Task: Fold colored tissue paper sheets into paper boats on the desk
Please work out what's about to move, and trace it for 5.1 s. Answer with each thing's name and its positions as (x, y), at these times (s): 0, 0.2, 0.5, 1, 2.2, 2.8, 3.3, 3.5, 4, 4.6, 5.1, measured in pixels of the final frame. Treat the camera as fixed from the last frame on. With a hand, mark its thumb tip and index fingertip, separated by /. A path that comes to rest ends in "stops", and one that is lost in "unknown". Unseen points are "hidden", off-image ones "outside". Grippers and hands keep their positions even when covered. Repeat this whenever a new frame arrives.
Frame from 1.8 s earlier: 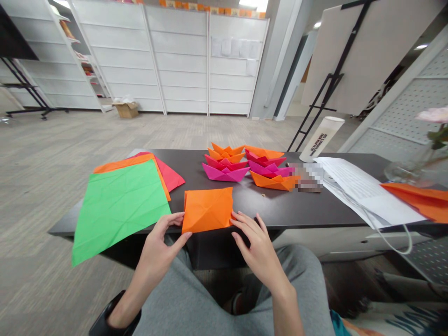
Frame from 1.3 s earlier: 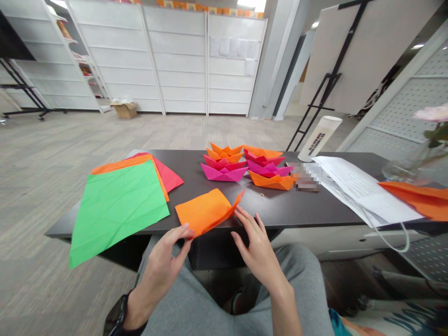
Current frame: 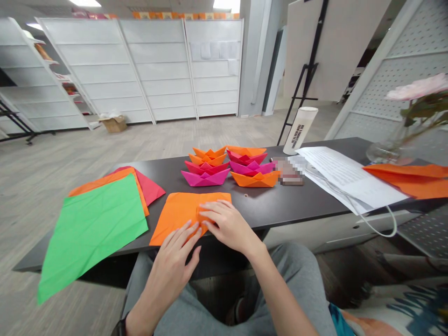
orange tissue paper sheet: (189, 214) (190, 214) (194, 216) (200, 212) (204, 210) (204, 209) (205, 209) (207, 211) (204, 229) (207, 219) (206, 220)
left hand: (196, 246)/(204, 229) (198, 248)/(208, 228) (184, 254)/(192, 233) (185, 220)/(187, 206) (200, 228)/(207, 215) (199, 227)/(204, 215) (195, 228)/(196, 212) (188, 233)/(188, 216) (167, 248)/(172, 242) (180, 222)/(185, 217) (175, 238)/(181, 230)
right hand: (206, 220)/(198, 216) (206, 221)/(200, 221) (207, 223)/(206, 222) (210, 222)/(201, 220) (223, 201)/(216, 185) (220, 217)/(214, 215) (219, 225)/(213, 214) (228, 227)/(220, 214) (236, 229)/(227, 232) (236, 224)/(226, 219) (236, 225)/(226, 222)

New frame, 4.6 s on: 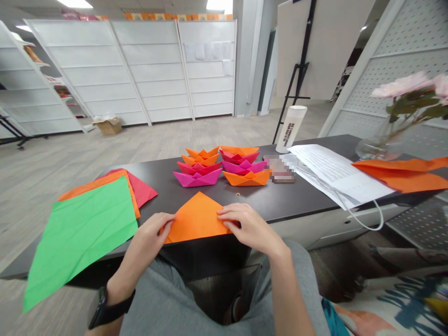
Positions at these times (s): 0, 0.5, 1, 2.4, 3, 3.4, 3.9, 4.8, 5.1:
left hand: (172, 222)/(177, 218) (166, 239)/(173, 231) (167, 220)/(167, 218) (161, 237)/(159, 225) (180, 221)/(175, 205) (177, 224)/(172, 225) (177, 224)/(173, 225) (175, 223)/(175, 220) (175, 223)/(174, 221)
right hand: (227, 223)/(217, 218) (227, 224)/(217, 221) (227, 209)/(224, 201) (227, 232)/(221, 215) (229, 223)/(222, 207) (225, 221)/(224, 219) (225, 216)/(220, 219) (224, 212)/(218, 212) (219, 226)/(213, 219)

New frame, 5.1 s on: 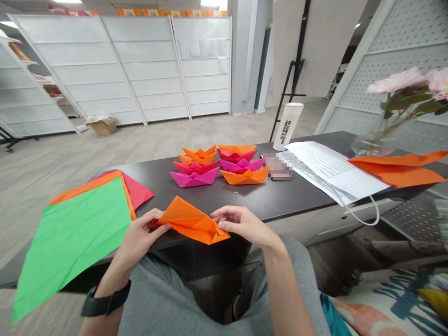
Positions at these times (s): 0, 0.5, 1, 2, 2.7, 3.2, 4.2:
orange tissue paper sheet: (190, 220) (188, 216) (189, 218) (190, 211) (194, 204) stops
left hand: (171, 224)/(171, 221) (171, 226)/(166, 225) (172, 225)/(167, 225) (169, 224)/(164, 211) (163, 216)/(160, 209) (163, 218)/(165, 216) (168, 218)/(165, 217)
right hand: (217, 226)/(211, 218) (217, 225)/(212, 210) (220, 243)/(212, 236) (221, 213)/(218, 216) (224, 209)/(222, 209) (224, 208)/(222, 209) (224, 206)/(224, 207)

